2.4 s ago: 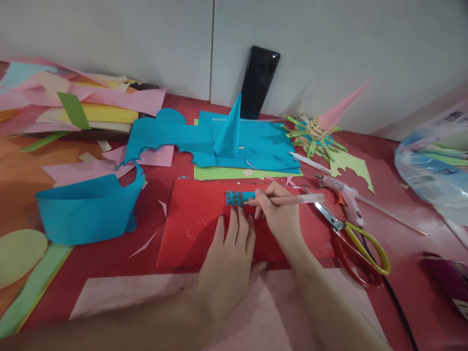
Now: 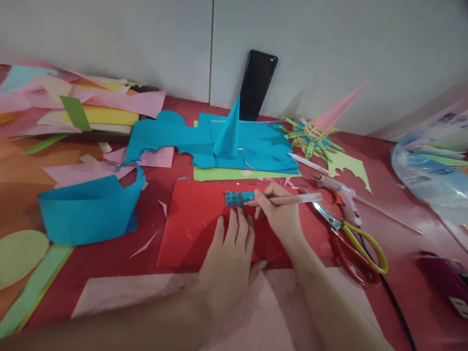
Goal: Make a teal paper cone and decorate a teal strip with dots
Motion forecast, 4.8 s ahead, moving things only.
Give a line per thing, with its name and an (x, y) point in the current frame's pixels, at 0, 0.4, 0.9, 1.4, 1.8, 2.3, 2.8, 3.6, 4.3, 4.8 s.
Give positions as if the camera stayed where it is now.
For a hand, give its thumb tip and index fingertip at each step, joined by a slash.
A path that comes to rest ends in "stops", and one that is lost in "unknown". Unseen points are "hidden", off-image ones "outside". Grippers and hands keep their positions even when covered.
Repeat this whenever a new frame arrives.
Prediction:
pink pen: (283, 200) (286, 199) (300, 198) (292, 193) (296, 196) (288, 190) (283, 195) stops
right hand: (257, 190)/(265, 205) (260, 187)/(267, 202) (275, 183)/(275, 200) (276, 178)/(271, 180) (276, 179)/(272, 180) (263, 180)/(260, 191) (257, 184)/(259, 197) stops

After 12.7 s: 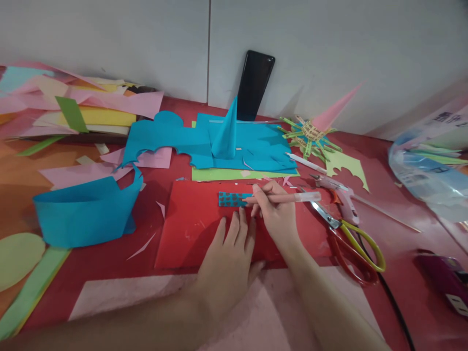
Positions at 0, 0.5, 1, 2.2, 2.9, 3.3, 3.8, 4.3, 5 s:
pink pen: (282, 198) (281, 198) (281, 197) (282, 197) (280, 196) (281, 197) (281, 197) (289, 197) (302, 193)
right hand: (255, 187)/(260, 201) (255, 190)/(262, 203) (254, 189)/(260, 203) (257, 191)/(263, 203) (255, 190)/(261, 203) (255, 190)/(262, 203) (256, 190)/(262, 203) (265, 187)/(266, 201) (279, 180)/(275, 192)

